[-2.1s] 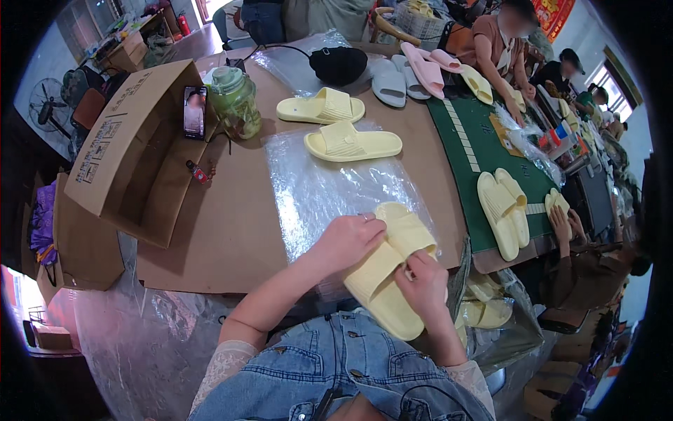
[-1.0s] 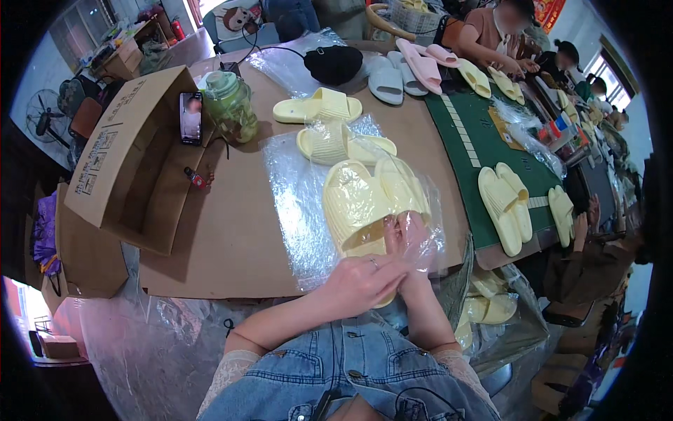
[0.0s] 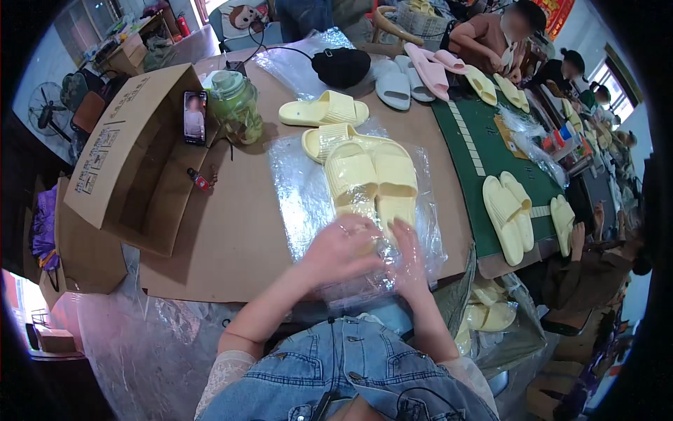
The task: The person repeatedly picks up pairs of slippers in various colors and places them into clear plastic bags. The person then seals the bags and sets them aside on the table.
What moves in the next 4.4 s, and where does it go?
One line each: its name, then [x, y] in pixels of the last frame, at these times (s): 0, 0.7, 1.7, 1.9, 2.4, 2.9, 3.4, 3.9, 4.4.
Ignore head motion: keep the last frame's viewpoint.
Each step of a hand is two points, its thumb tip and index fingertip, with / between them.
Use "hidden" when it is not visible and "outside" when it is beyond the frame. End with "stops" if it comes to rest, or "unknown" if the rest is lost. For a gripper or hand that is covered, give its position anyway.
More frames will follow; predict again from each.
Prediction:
pair of yellow slippers: [371, 192] [370, 189] [369, 187] [368, 186] [415, 231] [519, 337] [450, 343] hidden hidden
clear plastic bag: [373, 216] [370, 213] [370, 211] [369, 210] [419, 240] [520, 347] [450, 346] hidden hidden
left hand: [376, 263]/[379, 234] [349, 236]/[348, 201] [350, 226]/[320, 184] [349, 227]/[320, 184] [342, 223]/[327, 189] [335, 224]/[328, 195] [329, 223]/[325, 194] [332, 226]/[328, 197] [348, 230]/[339, 200]
right hand: [379, 256]/[393, 223] [378, 204]/[400, 204] [369, 194]/[379, 196] [366, 192]/[379, 192] [419, 241]/[425, 239] [518, 335]/[522, 338] [435, 278]/[440, 277] [453, 289]/[454, 290] [514, 218]/[529, 212]

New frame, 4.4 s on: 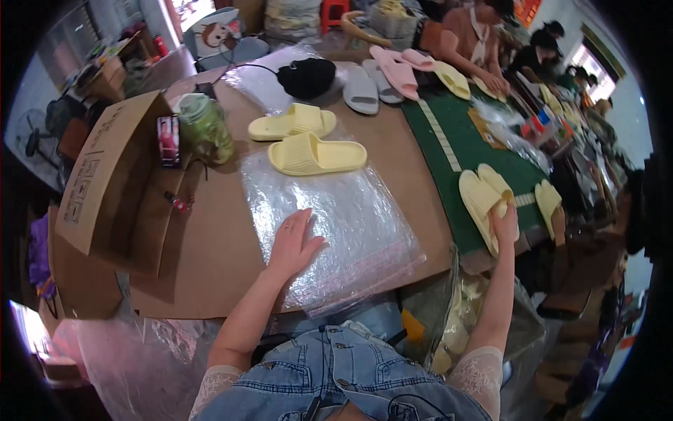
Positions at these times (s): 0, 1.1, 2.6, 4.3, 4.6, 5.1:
pair of yellow slippers: [488, 203] [349, 231] [371, 278] [395, 216] [375, 208] [342, 211]
clear plastic bag: [328, 229] [328, 229] [322, 229] [394, 225] [375, 214] [344, 228]
left hand: [321, 240]/[309, 211] [300, 225]/[293, 203] [331, 234]/[330, 228] [332, 272]/[331, 241] [328, 284]/[318, 249] [309, 318]/[312, 281]
right hand: [495, 208]/[510, 199] [356, 231]/[363, 220] [387, 283]/[395, 279] [405, 225]/[412, 232] [386, 208]/[395, 214] [345, 214]/[356, 211]

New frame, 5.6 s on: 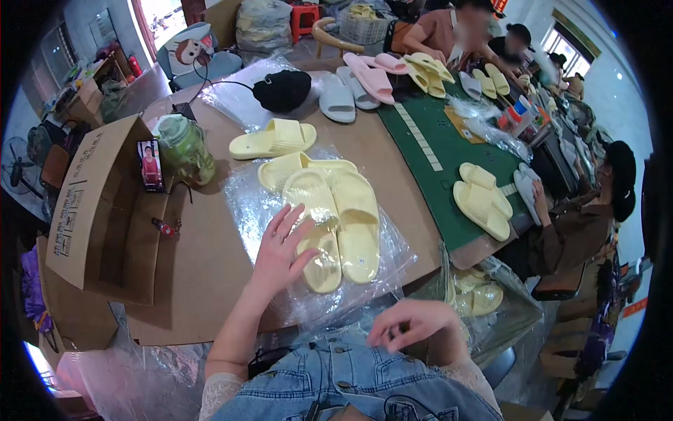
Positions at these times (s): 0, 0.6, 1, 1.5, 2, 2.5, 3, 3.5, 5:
pair of yellow slippers: [332, 226] [330, 224] [325, 218] [332, 215] [406, 250] [483, 324] [475, 298] [467, 291] hidden
clear plastic bag: [334, 244] [330, 243] [328, 238] [336, 235] [410, 262] [484, 332] [473, 308] [463, 301] hidden
pair of yellow slippers: [483, 201] [483, 201] [483, 201] [483, 201] [483, 201] [483, 201] [483, 201] [483, 201] [424, 264]
left hand: [312, 252]/[311, 225] [292, 244]/[289, 244] [290, 246]/[288, 246] [292, 246]/[296, 247] [306, 253]/[300, 234] [300, 256]/[296, 237] [298, 253]/[295, 237] [301, 255]/[297, 238] [325, 276]/[322, 259]
right hand: [386, 341]/[369, 332] [335, 227]/[353, 228] [324, 225]/[336, 225] [335, 221]/[346, 219] [422, 252]/[425, 243] [493, 321]/[498, 320] [473, 270]/[474, 271] [492, 258]/[492, 261] [432, 259]/[436, 237]

